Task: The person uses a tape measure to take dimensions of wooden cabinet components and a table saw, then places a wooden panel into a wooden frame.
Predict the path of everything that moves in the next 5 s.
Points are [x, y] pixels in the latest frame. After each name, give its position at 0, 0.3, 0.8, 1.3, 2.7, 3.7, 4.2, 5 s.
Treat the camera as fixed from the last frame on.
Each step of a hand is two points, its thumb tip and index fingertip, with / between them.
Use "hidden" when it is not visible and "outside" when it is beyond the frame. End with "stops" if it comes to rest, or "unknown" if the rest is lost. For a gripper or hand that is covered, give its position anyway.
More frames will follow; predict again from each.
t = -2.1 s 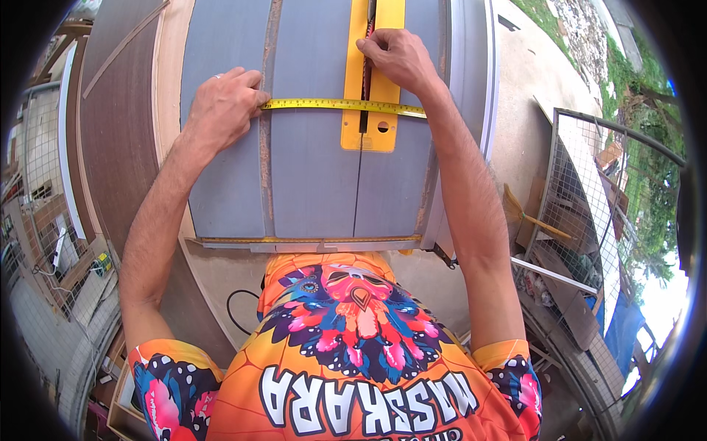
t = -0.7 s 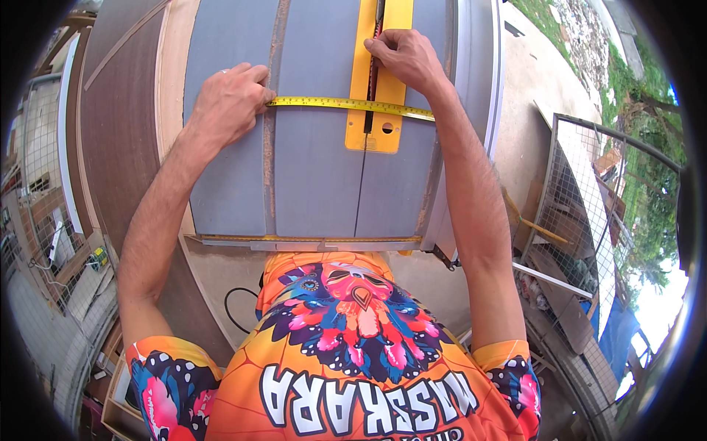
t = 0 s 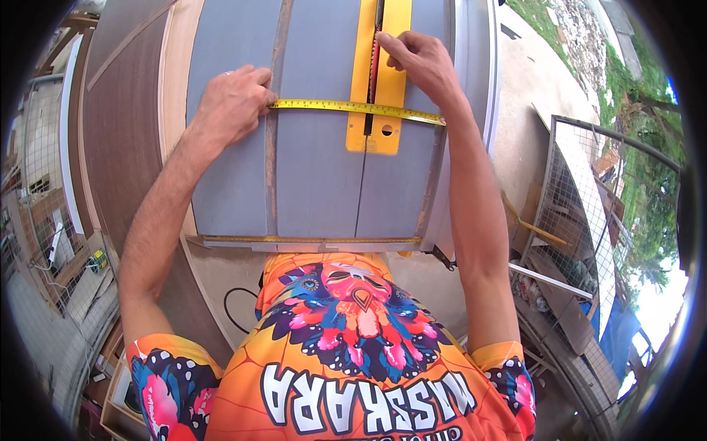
yellow and black tape measure: [342, 106] [340, 106] [341, 105] [342, 104] [350, 107] [269, 242] [337, 95] [348, 65]
left hand: [263, 107]/[270, 97] [262, 109]/[269, 99] [262, 105]/[270, 99] [262, 104]/[270, 97] [253, 119]/[264, 108] [296, 277]/[283, 258] [244, 133]/[252, 118] [253, 63]/[268, 56]
right hand: [380, 40]/[393, 57] [537, 165]/[525, 171] [417, 265]/[421, 251] [392, 247]/[393, 244] [419, 247]/[419, 233] [403, 164]/[408, 154] [418, 216]/[424, 205] [405, 238]/[402, 238]

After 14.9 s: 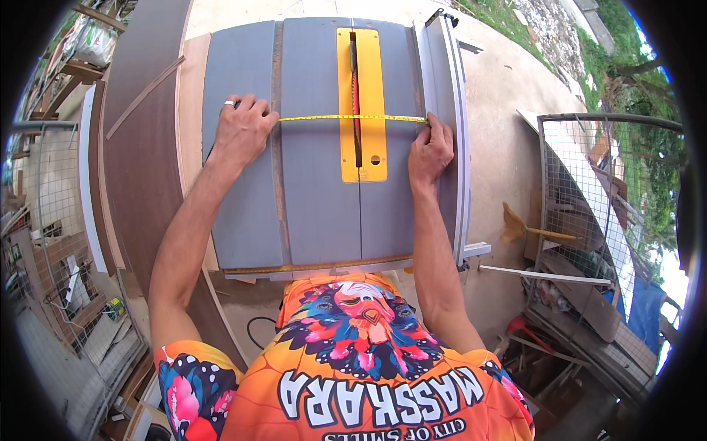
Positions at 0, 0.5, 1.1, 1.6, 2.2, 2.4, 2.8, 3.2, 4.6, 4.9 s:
left hand: [254, 122]/[270, 117] [259, 122]/[269, 117] [264, 121]/[268, 114] [263, 131]/[268, 124] stops

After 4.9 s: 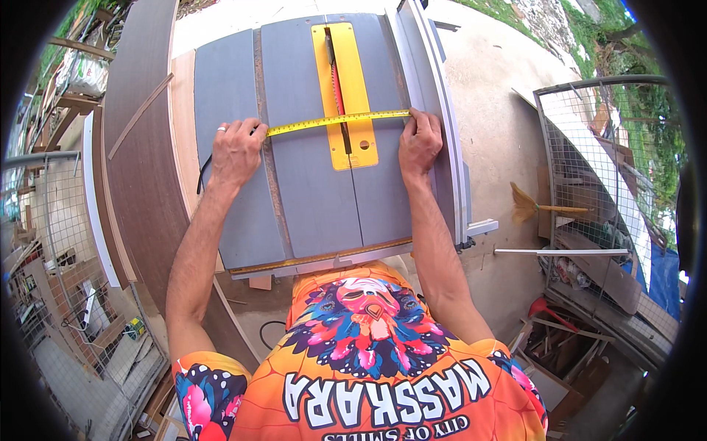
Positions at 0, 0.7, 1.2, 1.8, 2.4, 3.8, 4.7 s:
yellow and black tape measure: [327, 121] [328, 120] [327, 120] [324, 121] [315, 174] [208, 300] [158, 188]
left hand: [255, 135]/[263, 129] [257, 134]/[263, 127] [255, 134]/[263, 128] [256, 134]/[262, 129] [268, 197]/[270, 188] [319, 393]/[313, 390] [315, 369]/[314, 369]
right hand: [415, 118]/[414, 110] [415, 117]/[413, 110] [415, 117]/[413, 110] [415, 116]/[413, 110] [418, 134]/[415, 126] [205, 301]/[198, 274] [153, 188]/[160, 169]

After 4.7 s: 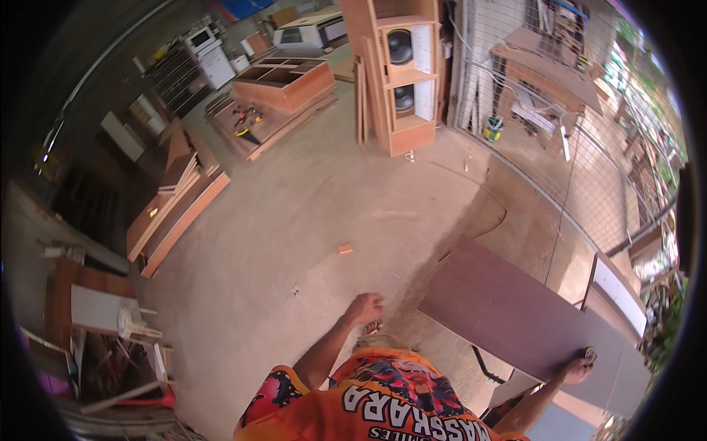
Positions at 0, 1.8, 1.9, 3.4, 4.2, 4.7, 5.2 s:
yellow and black tape measure: [589, 355] hidden hidden [627, 375] [562, 349] [295, 141] [316, 86]
left hand: [382, 309]/[378, 302] [255, 272]/[255, 277] [246, 264]/[247, 268] [352, 266]/[354, 263] [278, 288]/[275, 292] [301, 164]/[314, 172] [321, 95]/[326, 104]
right hand: [593, 356]/[591, 362] [366, 217]/[371, 222] [348, 218]/[350, 221] [587, 376]/[601, 378] [564, 334]/[571, 341] [302, 160]/[311, 154] [325, 98]/[325, 102]

